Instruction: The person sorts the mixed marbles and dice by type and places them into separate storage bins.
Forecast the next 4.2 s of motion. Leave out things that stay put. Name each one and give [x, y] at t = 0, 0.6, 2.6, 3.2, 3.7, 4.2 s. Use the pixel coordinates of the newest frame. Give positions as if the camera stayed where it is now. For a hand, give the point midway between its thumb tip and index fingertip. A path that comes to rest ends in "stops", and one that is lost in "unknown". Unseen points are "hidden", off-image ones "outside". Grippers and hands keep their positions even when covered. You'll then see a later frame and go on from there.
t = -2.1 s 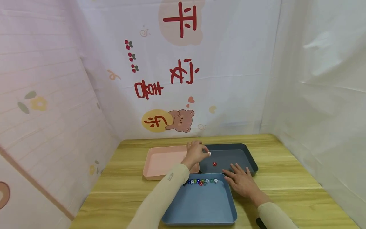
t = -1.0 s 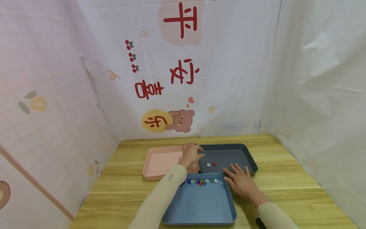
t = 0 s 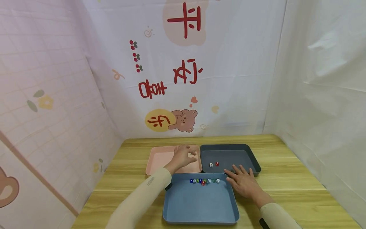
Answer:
blue die: [192, 181] [192, 181] [192, 181] [192, 182] [192, 181] [193, 173]
left hand: [197, 158] [194, 163] [192, 184] [192, 185] [191, 183] [193, 177]

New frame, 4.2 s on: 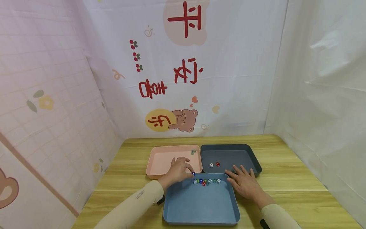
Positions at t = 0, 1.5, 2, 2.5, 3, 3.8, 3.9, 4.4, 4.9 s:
blue die: [194, 174] [209, 151] [213, 152] [214, 159] [216, 165] stops
left hand: [194, 177] [211, 153] [213, 154] [215, 152] [211, 151] [206, 152] [205, 152] [202, 156] [195, 159]

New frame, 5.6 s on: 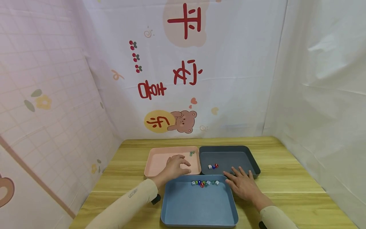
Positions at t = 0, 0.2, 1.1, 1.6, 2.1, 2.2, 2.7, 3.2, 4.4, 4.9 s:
white die: [193, 183] [193, 183] [193, 183] [194, 184] [193, 184] [193, 183] [194, 180] [194, 176] [202, 161] [207, 155]
left hand: [191, 170] [191, 174] [194, 187] [194, 187] [193, 186] [193, 186] [194, 183] [194, 178] [203, 163] [208, 157]

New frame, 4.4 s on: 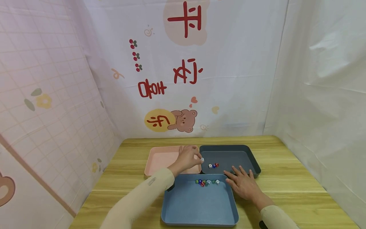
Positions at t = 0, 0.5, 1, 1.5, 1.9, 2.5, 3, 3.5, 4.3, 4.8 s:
white die: [202, 160] [207, 154] [211, 155] [212, 155] [210, 162] stops
left hand: [203, 162] [208, 157] [212, 157] [213, 156] [211, 153] [204, 152] [202, 157] [196, 166] [196, 181] [197, 186]

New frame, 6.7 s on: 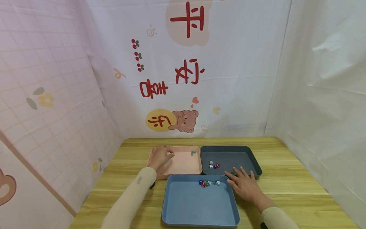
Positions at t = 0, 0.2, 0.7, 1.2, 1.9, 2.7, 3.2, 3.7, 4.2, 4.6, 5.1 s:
yellow glass marble: [174, 153] [171, 153] hidden hidden [164, 153] stops

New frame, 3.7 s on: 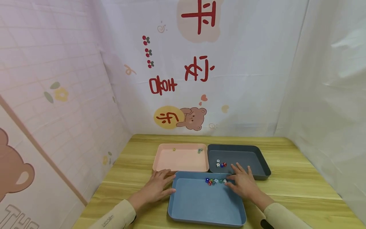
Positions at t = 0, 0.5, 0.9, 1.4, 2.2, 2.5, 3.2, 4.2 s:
white die: [225, 181] [224, 181] [224, 181] [226, 177] [239, 160] [236, 158] [233, 160] [233, 160]
right hand: [228, 184] [226, 185] [226, 185] [228, 181] [241, 163] [238, 161] [240, 159] [238, 162]

